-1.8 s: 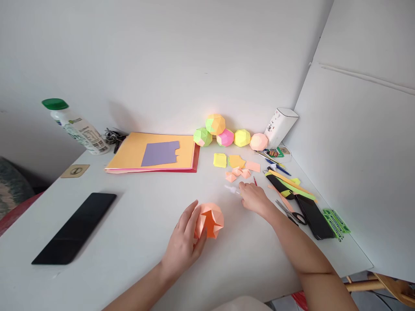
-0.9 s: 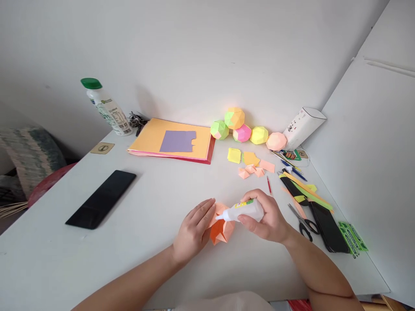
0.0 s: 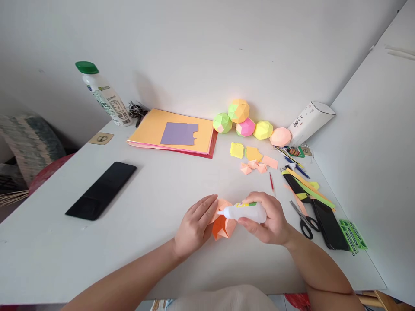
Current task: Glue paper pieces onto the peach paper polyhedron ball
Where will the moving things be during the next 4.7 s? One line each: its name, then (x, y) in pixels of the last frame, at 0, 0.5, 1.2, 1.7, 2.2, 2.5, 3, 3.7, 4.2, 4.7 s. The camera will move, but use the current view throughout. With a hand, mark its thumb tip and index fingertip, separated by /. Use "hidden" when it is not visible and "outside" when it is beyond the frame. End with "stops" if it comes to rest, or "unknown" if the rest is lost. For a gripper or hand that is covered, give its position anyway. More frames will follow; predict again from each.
small white glue bottle: (246, 212) (246, 212) (246, 214) (246, 212) (247, 217) (254, 179) (261, 165) (258, 165) (254, 167) (252, 168)
small folded peach paper piece: (246, 169) (246, 169) (246, 169) (246, 169) (246, 169) (246, 169) (246, 169) (245, 169) (241, 172) (238, 173)
left hand: (210, 213)/(222, 201) (210, 214)/(221, 200) (209, 213)/(222, 201) (208, 214)/(222, 201) (207, 214)/(221, 201) (206, 212)/(218, 197) (210, 214)/(218, 198) (213, 211)/(216, 195) (197, 197)/(207, 190) (198, 206)/(208, 197)
right hand: (240, 218)/(244, 208) (240, 217)/(245, 208) (239, 219)/(243, 209) (240, 217)/(245, 207) (241, 223)/(245, 213) (258, 182)/(258, 178) (255, 167)/(256, 169) (253, 169)/(254, 169) (249, 171)/(252, 170) (249, 170)/(250, 171)

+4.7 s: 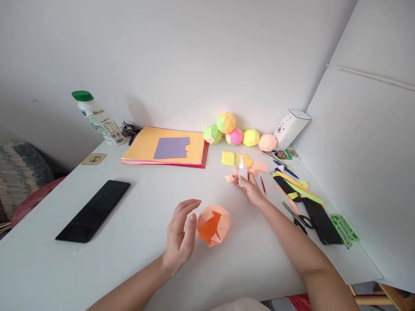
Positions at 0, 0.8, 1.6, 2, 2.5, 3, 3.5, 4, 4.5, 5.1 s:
small white glue bottle: (243, 173) (233, 176) (225, 216) (262, 213) (255, 223) (255, 225) (253, 221) (253, 218) (254, 192) (230, 196)
small folded peach paper piece: (230, 179) (225, 186) (204, 217) (218, 242) (222, 250) (222, 249) (223, 247) (222, 247) (225, 242) (227, 248)
left hand: (191, 213)/(201, 204) (195, 211)/(202, 208) (199, 222)/(201, 224) (214, 240)/(221, 247) (220, 242)/(225, 256) (220, 240)/(226, 254) (220, 240)/(225, 254) (220, 240)/(226, 253) (218, 243)/(227, 250) (219, 250)/(227, 256)
right hand: (239, 175)/(241, 176) (230, 178)/(231, 179) (226, 233)/(215, 210) (262, 220)/(262, 200) (253, 235)/(256, 214) (248, 235)/(253, 214) (245, 229)/(249, 211) (247, 229)/(252, 210) (258, 184)/(254, 182) (235, 185)/(234, 193)

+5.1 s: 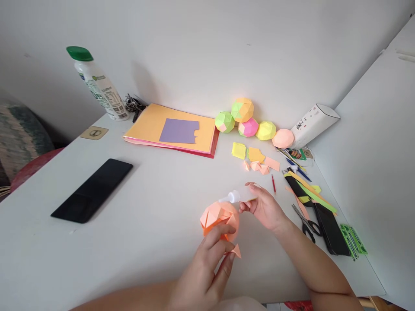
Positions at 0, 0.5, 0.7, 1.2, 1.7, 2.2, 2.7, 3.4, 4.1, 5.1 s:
unfinished peach paper polyhedron ball: (219, 222) (225, 212) (231, 203) stops
small white glue bottle: (243, 195) (248, 196) (258, 195) (290, 264) (262, 263) (258, 261) (257, 259) (257, 261) (268, 184) hidden
small folded peach paper piece: (236, 251) (229, 240) (225, 234) (219, 216) (220, 216) (221, 216) (221, 215) (220, 215) (210, 213) (217, 220)
left hand: (228, 253)/(237, 261) (218, 249)/(231, 250) (222, 233)/(223, 245) (215, 211)/(214, 221) (215, 212)/(211, 228) (216, 213)/(210, 229) (216, 213)/(209, 229) (215, 212)/(210, 228) (206, 213)/(204, 223) (213, 216)/(219, 213)
right hand: (250, 184)/(247, 192) (257, 184)/(251, 190) (264, 184)/(258, 190) (281, 270)/(288, 255) (249, 265)/(256, 265) (250, 264)/(253, 265) (246, 259)/(253, 264) (248, 263)/(253, 269) (264, 190)/(272, 192) (242, 182)/(238, 189)

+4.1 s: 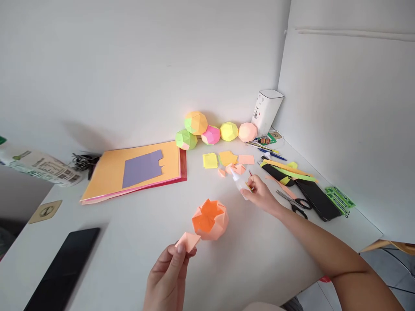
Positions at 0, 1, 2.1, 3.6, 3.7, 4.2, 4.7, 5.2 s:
unfinished peach paper polyhedron ball: (210, 219) (210, 219) (213, 252) (210, 245) stops
small white glue bottle: (241, 183) hidden (243, 196) (249, 221) (247, 223) (244, 231) (242, 235) (242, 238)
small folded peach paper piece: (188, 242) (193, 249) (232, 284) (231, 271) stops
left hand: (181, 246)/(187, 255) (184, 250)/(197, 238) (222, 286)/(237, 292) (217, 279)/(230, 281) stops
right hand: (242, 189)/(251, 187) (218, 191)/(217, 199) (224, 232)/(222, 234) (244, 228)/(247, 218) (239, 230)/(244, 221) (235, 237)/(241, 229) (234, 242)/(238, 235) (233, 244)/(239, 236)

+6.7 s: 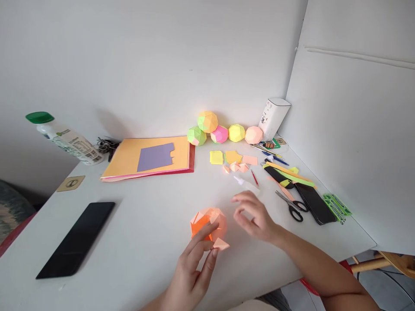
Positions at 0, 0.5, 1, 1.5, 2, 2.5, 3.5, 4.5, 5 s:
unfinished peach paper polyhedron ball: (208, 226) (206, 225) (212, 222) (223, 226) (225, 247) (217, 242) (216, 237) stops
small folded peach paper piece: (221, 244) (218, 240) (235, 213) (242, 217) (239, 220) (240, 217) (229, 237) (230, 239) (229, 241)
left hand: (213, 251)/(219, 255) (213, 249)/(220, 245) (194, 210)/(200, 200) (202, 222)/(213, 216) (210, 225)/(230, 228) (207, 229)/(221, 219) (211, 235)/(209, 213) (214, 232)/(210, 214) (224, 251)/(210, 215)
right hand: (237, 214)/(239, 217) (224, 241)/(224, 245) (239, 209)/(232, 211) (242, 210)/(243, 221) (241, 214)/(242, 224) (248, 218)/(245, 220) (230, 225)/(232, 239) stops

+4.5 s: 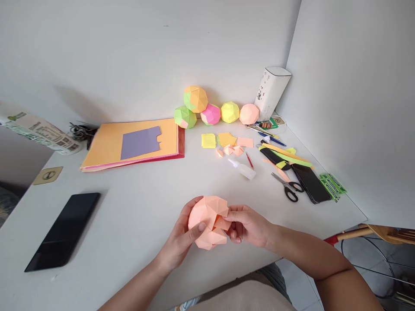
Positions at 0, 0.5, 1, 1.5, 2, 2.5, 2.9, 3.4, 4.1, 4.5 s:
small folded peach paper piece: (222, 224) (222, 225) (221, 227) (221, 227) (219, 228) (218, 228) stops
left hand: (205, 218)/(203, 199) (216, 235)/(203, 200) (218, 231)/(204, 202) (216, 231)/(203, 201) (215, 234)/(198, 198) stops
right hand: (221, 213)/(224, 225) (222, 213)/(227, 224) (220, 216)/(229, 227) (221, 218)/(226, 229) (220, 217)/(227, 228) (218, 219)/(226, 229) (219, 221)/(225, 228) (217, 226)/(224, 234) stops

